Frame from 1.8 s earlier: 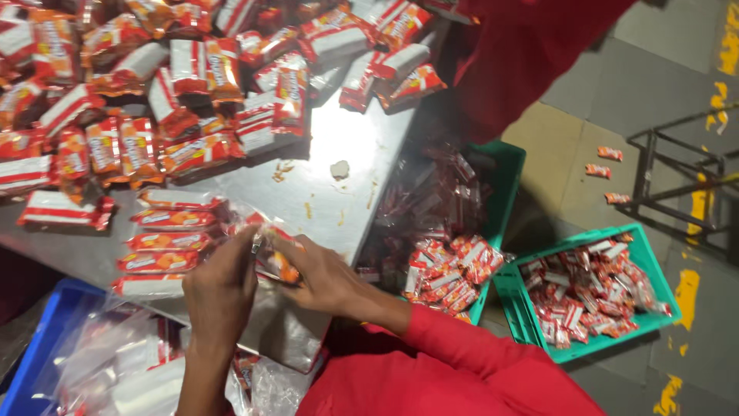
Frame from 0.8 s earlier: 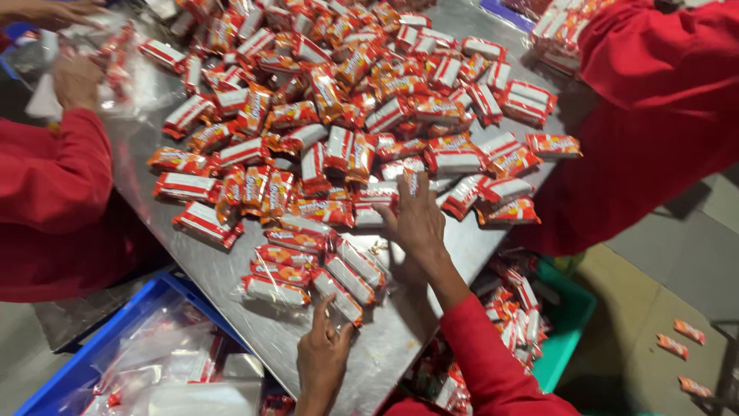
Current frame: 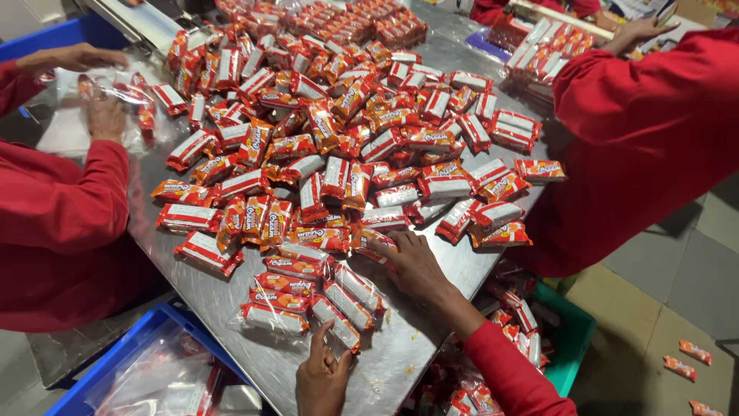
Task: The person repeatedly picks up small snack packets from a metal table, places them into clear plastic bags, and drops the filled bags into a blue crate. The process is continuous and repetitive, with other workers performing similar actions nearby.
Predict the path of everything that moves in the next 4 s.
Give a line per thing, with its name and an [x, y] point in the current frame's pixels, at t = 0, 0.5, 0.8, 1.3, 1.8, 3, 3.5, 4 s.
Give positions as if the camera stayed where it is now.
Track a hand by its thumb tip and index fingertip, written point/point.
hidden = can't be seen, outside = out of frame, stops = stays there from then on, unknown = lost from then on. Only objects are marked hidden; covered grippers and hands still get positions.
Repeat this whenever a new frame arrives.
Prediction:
clear plastic bag with snack packets: [307, 298] [307, 293] [314, 287] [306, 311] [295, 318] hidden hidden hidden
bunch of red snack packets: [348, 305] [345, 296] [349, 292] [343, 293] [333, 303] hidden hidden hidden
bunch of red snack packets: [381, 231] [409, 262] [374, 355] [329, 336] [300, 346] hidden hidden hidden
left hand: [350, 355]/[329, 318] [343, 371]/[346, 351] [340, 362]/[329, 323] [361, 377]/[363, 335] [342, 373]/[348, 361] outside [213, 395]/[207, 391] [202, 347]/[174, 332]
right hand: [387, 267]/[371, 239] [418, 275]/[420, 240] [394, 341]/[381, 343] [372, 346]/[370, 321] [363, 367]/[363, 330] [360, 190]/[358, 182] [326, 329]/[328, 320] [335, 320]/[337, 313]

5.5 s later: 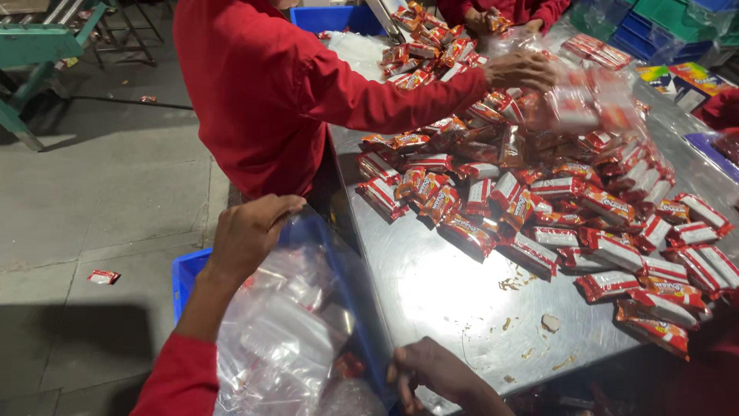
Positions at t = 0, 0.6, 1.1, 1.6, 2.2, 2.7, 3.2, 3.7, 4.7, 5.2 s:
clear plastic bag: [329, 289] [376, 354] [376, 345] [394, 294] [401, 282] [407, 285] [405, 280] [409, 298] [407, 305] [403, 289]
bunch of red snack packets: [497, 245] [497, 245] [497, 245] [497, 245] [526, 240] [571, 245] [611, 232] [477, 297] [427, 286] [418, 281]
left hand: [298, 211]/[303, 194] [379, 356]/[384, 342] [385, 320]/[371, 326] [381, 280]/[381, 276] [432, 296]/[427, 297] [437, 295]/[433, 295] [433, 298]/[429, 297] [419, 293]/[444, 301] [483, 335]/[493, 328] [376, 296]/[382, 291]
right hand: [401, 349]/[395, 381] [407, 322]/[402, 327] [392, 322]/[386, 325] [442, 308]/[436, 284] [522, 259]/[527, 229] [569, 266]/[578, 234] [618, 272]/[620, 218] [468, 335]/[494, 296] [430, 321]/[417, 302] [413, 303]/[425, 281]

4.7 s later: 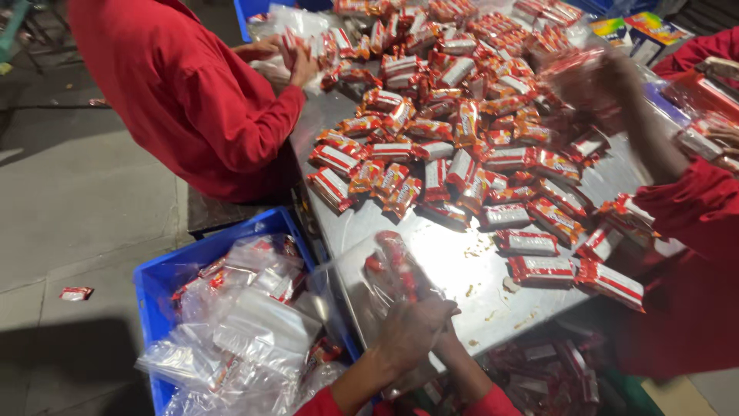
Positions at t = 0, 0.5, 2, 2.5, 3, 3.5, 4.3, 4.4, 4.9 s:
clear plastic bag: [369, 295] [369, 277] [387, 272] [386, 270] [387, 256] [373, 248] [401, 254] stops
bunch of red snack packets: [393, 272] [383, 267] [390, 250] [392, 252] [395, 238] [384, 218] [418, 230] [419, 233] [421, 236]
bunch of red snack packets: hidden hidden [593, 278] [520, 231] [504, 311] [367, 253] [383, 252] stops
bunch of red snack packets: hidden hidden hidden hidden hidden hidden hidden [455, 178] [461, 201]
left hand: [445, 317]/[456, 309] [340, 287]/[346, 282] [380, 307]/[373, 291] [385, 301]/[376, 288] [391, 284]/[383, 272] [393, 295]/[404, 272] [416, 283]/[418, 280] [414, 282]/[416, 281] [410, 287]/[411, 290]
right hand: [399, 306]/[388, 287] [381, 289]/[394, 265] [589, 297]/[611, 281] [525, 259]/[531, 226] [523, 321]/[488, 289] [393, 271]/[396, 248] [445, 324]/[431, 305] [463, 274]/[447, 260] [457, 226]/[461, 207]

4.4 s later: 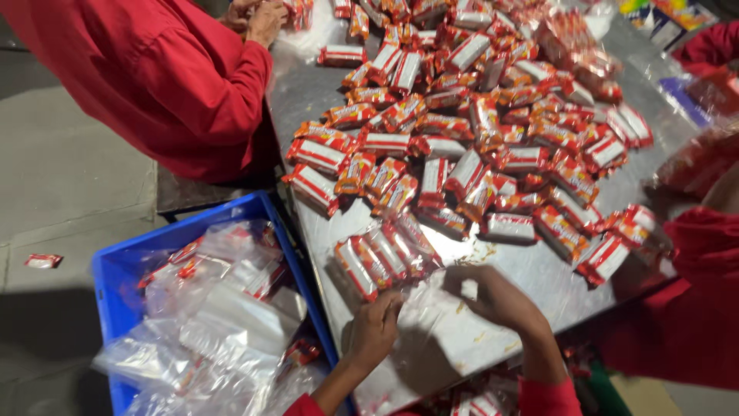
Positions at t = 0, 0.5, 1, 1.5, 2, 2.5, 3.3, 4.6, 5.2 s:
clear plastic bag: [390, 268] [390, 267] [390, 276] [394, 273] [408, 284] [402, 271] [414, 269] [412, 257] [400, 258]
bunch of red snack packets: [409, 245] [410, 249] [411, 257] [415, 252] [435, 277] [427, 259] [424, 239] [412, 226] [397, 217]
bunch of red snack packets: [366, 265] [366, 265] [366, 270] [370, 269] [384, 273] [383, 259] [385, 264] [381, 257] [366, 245]
bunch of red snack packets: [453, 183] [458, 208] [467, 201] [467, 233] [474, 232] [469, 320] [444, 290] [446, 284] [432, 267]
bunch of red snack packets: hidden hidden hidden hidden hidden hidden hidden [528, 245] [430, 332]
left hand: [401, 298]/[403, 296] [396, 302]/[398, 304] [401, 305]/[402, 305] [404, 301]/[405, 302] [421, 317]/[417, 310] [438, 307]/[440, 303] [459, 344]/[468, 330] [449, 333]/[436, 287] [408, 349]/[421, 311]
right hand: [454, 292]/[438, 274] [452, 233]/[458, 212] [460, 204]/[480, 188] [475, 255]/[476, 219] [466, 261]/[471, 221] [459, 341]/[480, 318] [455, 306]/[451, 292] [521, 276]/[538, 231] [432, 319]/[432, 299]

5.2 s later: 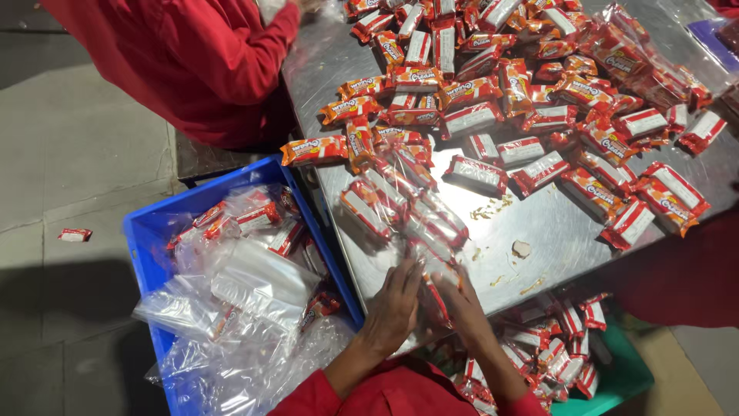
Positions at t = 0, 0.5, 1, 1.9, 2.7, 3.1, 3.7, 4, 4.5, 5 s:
clear plastic bag: [404, 220] [389, 240] [390, 226] [668, 63] hidden hidden hidden hidden hidden hidden
bunch of red snack packets: [400, 179] [384, 195] [393, 189] hidden hidden hidden hidden hidden hidden hidden
bunch of red snack packets: [369, 208] [352, 224] [354, 213] hidden hidden hidden hidden hidden hidden hidden
bunch of red snack packets: [436, 225] [423, 241] [432, 234] hidden hidden hidden hidden hidden hidden hidden
bunch of red snack packets: [436, 291] [398, 269] [390, 249] hidden hidden hidden hidden hidden hidden hidden
stack of clear plastic bags: [263, 283] [263, 283] [263, 283] [263, 283] [263, 283] [263, 283] [218, 300] [228, 295] [227, 299] [222, 306]
left hand: [416, 307]/[426, 269] [412, 323]/[435, 291] [400, 297]/[411, 292] [401, 294]/[412, 295] [246, 318]/[245, 314] [300, 292]/[282, 273] [269, 320]/[261, 322] [238, 331]/[243, 332] [297, 264]/[297, 266] [287, 273]/[284, 271]
right hand: [438, 278]/[438, 261] [422, 317]/[432, 288] [392, 281]/[404, 251] [613, 84]/[632, 70] [444, 251]/[445, 240] [416, 246]/[423, 241] [413, 233]/[420, 230] [356, 253]/[357, 243] [359, 247]/[360, 246] [362, 251]/[363, 246]

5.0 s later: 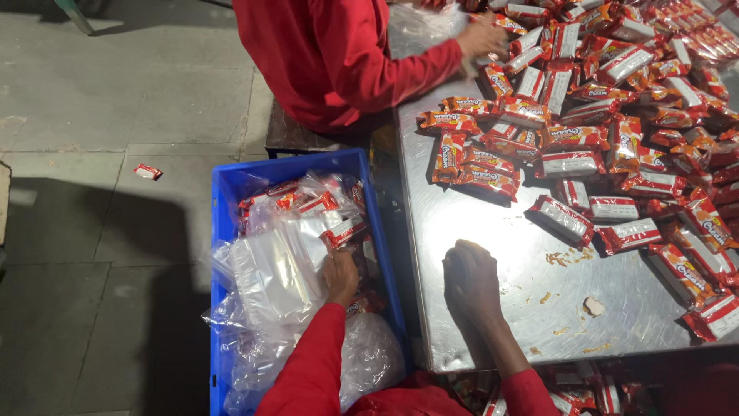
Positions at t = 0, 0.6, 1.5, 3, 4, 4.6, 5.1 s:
clear plastic bag: hidden hidden hidden [297, 264] [383, 265] [461, 283] [503, 288]
stack of clear plastic bags: [281, 268] [278, 263] [289, 243] [274, 266] stops
left hand: [347, 256]/[344, 254] [347, 253]/[338, 249] [329, 245]/[323, 253] [302, 295]/[306, 273] [398, 250]/[399, 246] [454, 220]/[441, 219] [497, 229]/[497, 225]
right hand: [449, 259]/[450, 255] [458, 260]/[457, 260] [452, 269]/[457, 262] [354, 226]/[345, 215] [402, 258]/[398, 252] [497, 285]/[497, 283] [598, 321]/[639, 302]

